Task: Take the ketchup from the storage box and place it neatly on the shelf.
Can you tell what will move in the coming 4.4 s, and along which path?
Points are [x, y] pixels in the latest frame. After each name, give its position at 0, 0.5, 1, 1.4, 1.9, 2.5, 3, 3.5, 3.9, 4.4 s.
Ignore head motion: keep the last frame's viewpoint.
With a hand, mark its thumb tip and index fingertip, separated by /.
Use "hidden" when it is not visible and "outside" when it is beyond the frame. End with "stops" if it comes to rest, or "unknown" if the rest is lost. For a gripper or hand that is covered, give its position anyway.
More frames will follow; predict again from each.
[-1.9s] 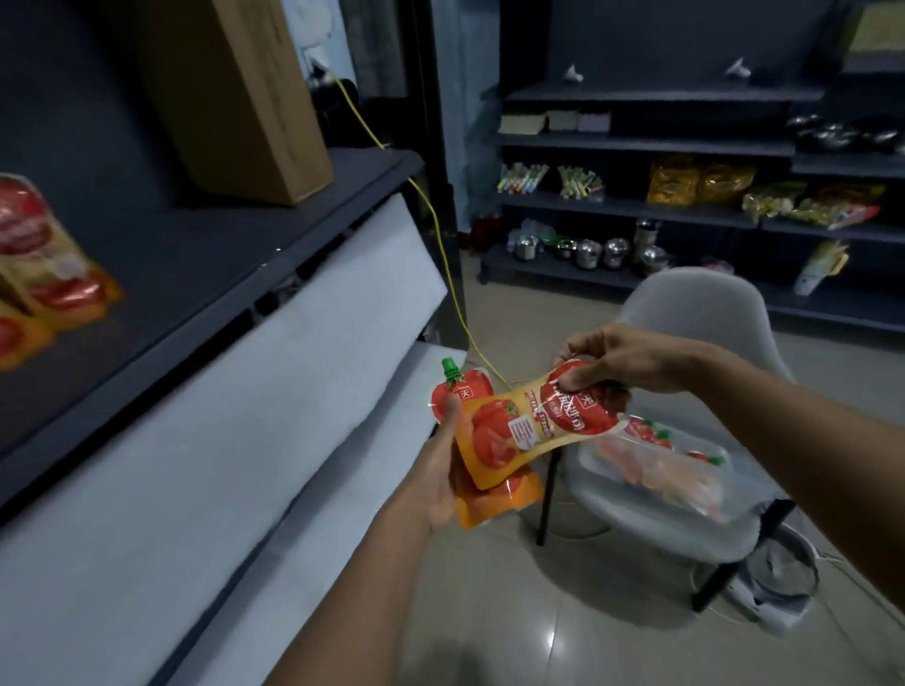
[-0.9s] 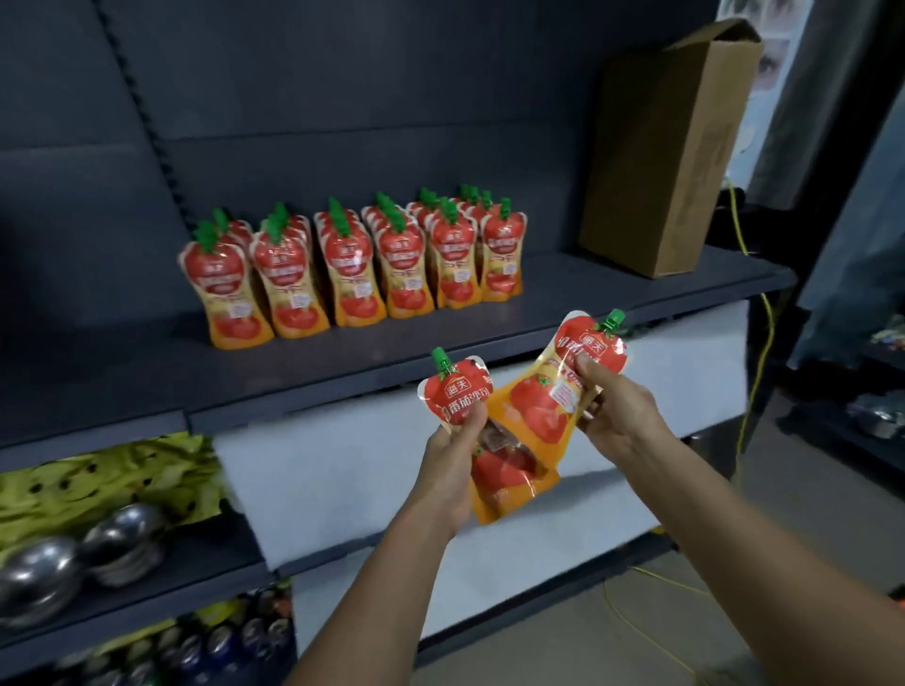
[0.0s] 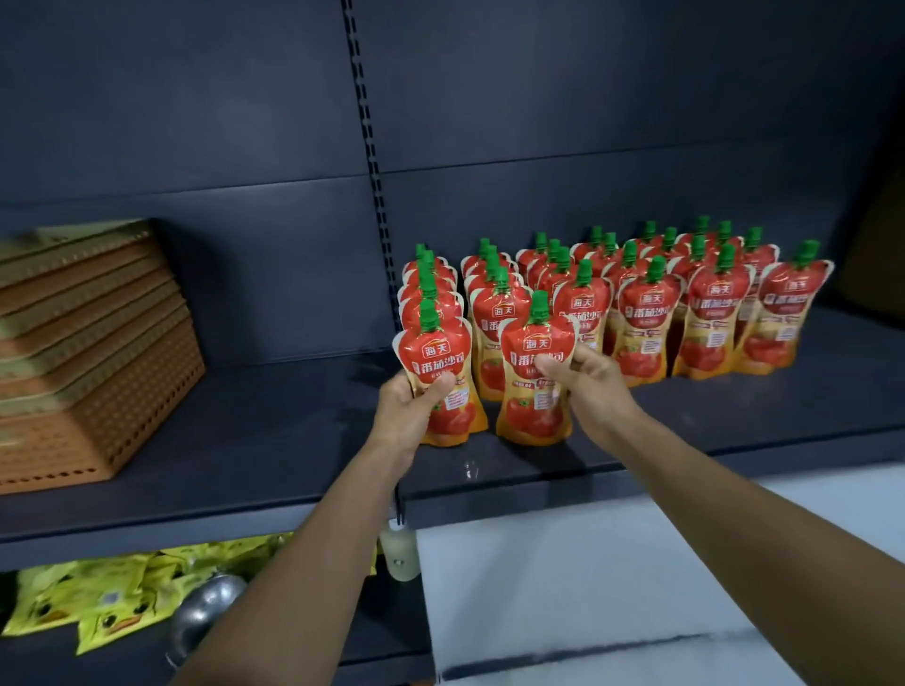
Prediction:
red ketchup pouch with green cap: [536, 378] [523, 368] [511, 363] stops
left hand: [454, 378]/[451, 365] [462, 416]/[447, 386] [458, 411]/[442, 381] [477, 456]/[423, 410] outside outside outside outside outside outside
right hand: [537, 359]/[534, 346] [516, 417]/[520, 381] [507, 413]/[511, 377] [572, 449]/[590, 402] outside outside outside outside outside unknown

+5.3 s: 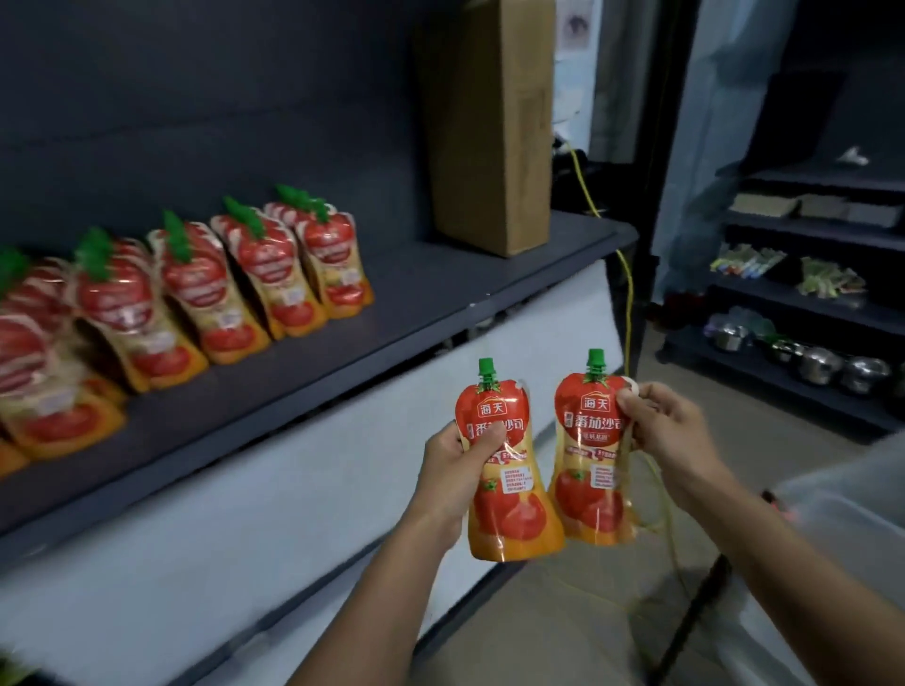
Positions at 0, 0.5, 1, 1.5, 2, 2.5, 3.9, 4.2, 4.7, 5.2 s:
red ketchup pouch with green cap: [505, 468] [191, 359] [149, 355] [142, 349] [137, 348] stops
red ketchup pouch with green cap: [594, 457] [309, 330] [235, 322] [229, 324] [219, 323] [210, 312] stops
red ketchup pouch with green cap: outside outside outside outside outside outside outside outside outside [904, 678]
left hand: [508, 428]/[503, 425] [185, 331]/[178, 316] [142, 324]/[120, 304] [130, 316]/[115, 297] [120, 317]/[104, 285] [259, 340]/[241, 305] [897, 645]/[879, 627] outside outside/[895, 674] outside
right hand: [622, 393]/[617, 407] [321, 265]/[324, 283] [227, 285]/[233, 280] [233, 351]/[226, 325] [226, 349]/[223, 322] [324, 377]/[328, 343] outside outside outside outside

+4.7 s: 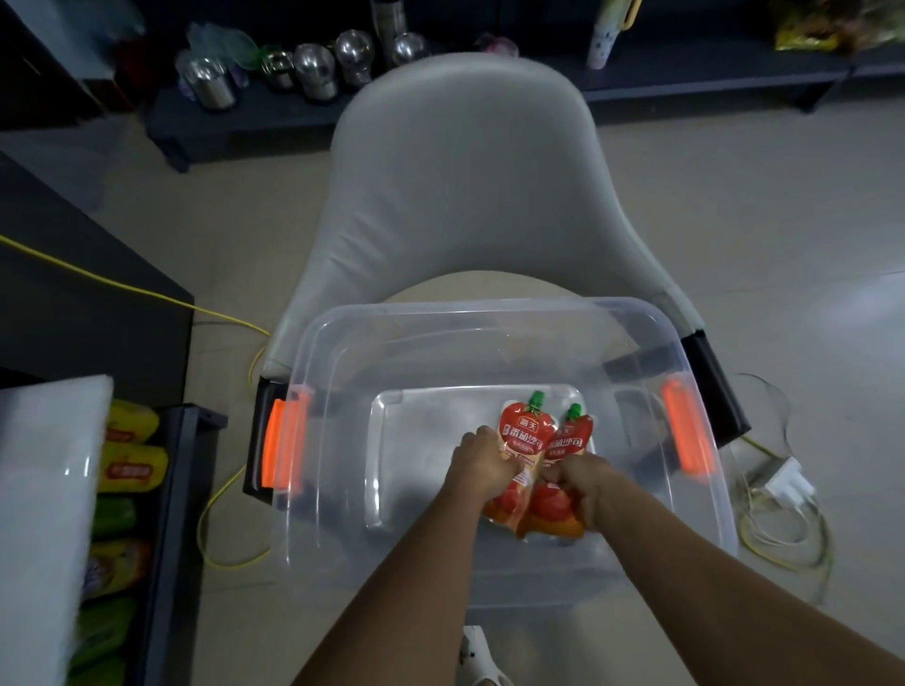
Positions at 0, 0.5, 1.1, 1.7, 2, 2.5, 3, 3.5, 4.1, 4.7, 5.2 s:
red ketchup pouch with green cap: [563, 474] [557, 467] [543, 519] hidden hidden hidden hidden hidden hidden hidden hidden
red ketchup pouch with green cap: [519, 461] [503, 459] [423, 554] hidden hidden hidden hidden hidden hidden hidden hidden
left hand: [522, 461]/[497, 440] [516, 462]/[508, 458] [461, 531]/[443, 486] unknown
right hand: [543, 484]/[542, 473] [537, 476]/[534, 456] [492, 526]/[492, 480] unknown

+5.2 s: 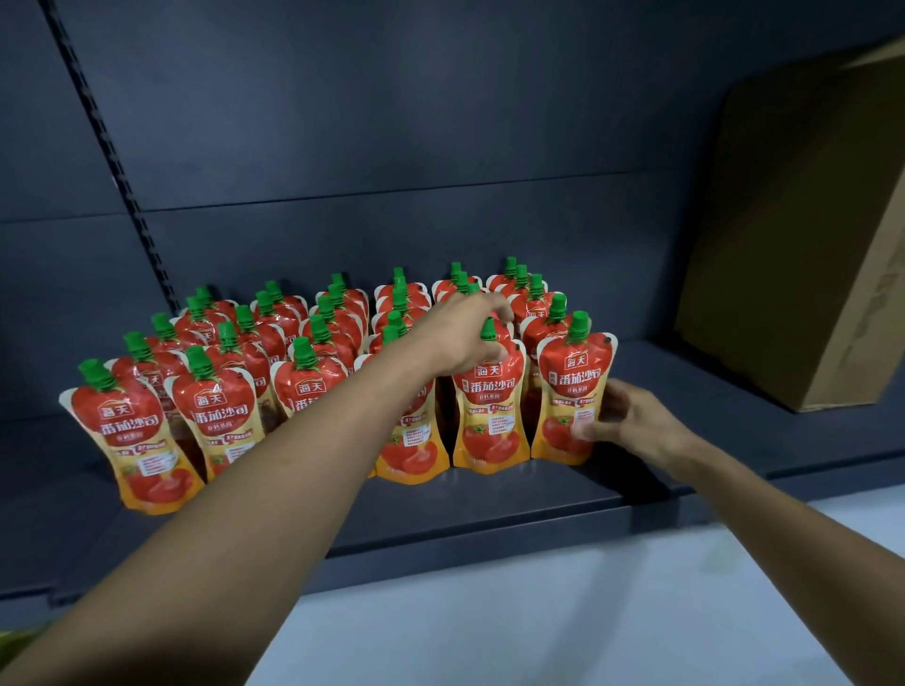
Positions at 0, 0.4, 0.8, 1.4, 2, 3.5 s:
red ketchup pouch with green cap: [222, 420] [222, 420] [222, 420] [222, 420] [222, 420] [250, 430]
red ketchup pouch with green cap: [311, 393] [311, 393] [311, 393] [311, 393] [319, 424] [291, 439]
red ketchup pouch with green cap: [409, 421] [409, 421] [409, 421] [409, 421] [396, 417] [370, 408]
left hand: [509, 352]/[509, 316] [479, 346]/[486, 309] [470, 338]/[487, 309] [389, 323]/[393, 284] [287, 370]/[307, 334] [84, 401]/[104, 388]
right hand: [568, 426]/[570, 393] [595, 306]/[586, 293] [581, 315]/[568, 318] [577, 266]/[567, 248] [416, 354]/[417, 365] [224, 374]/[235, 382]

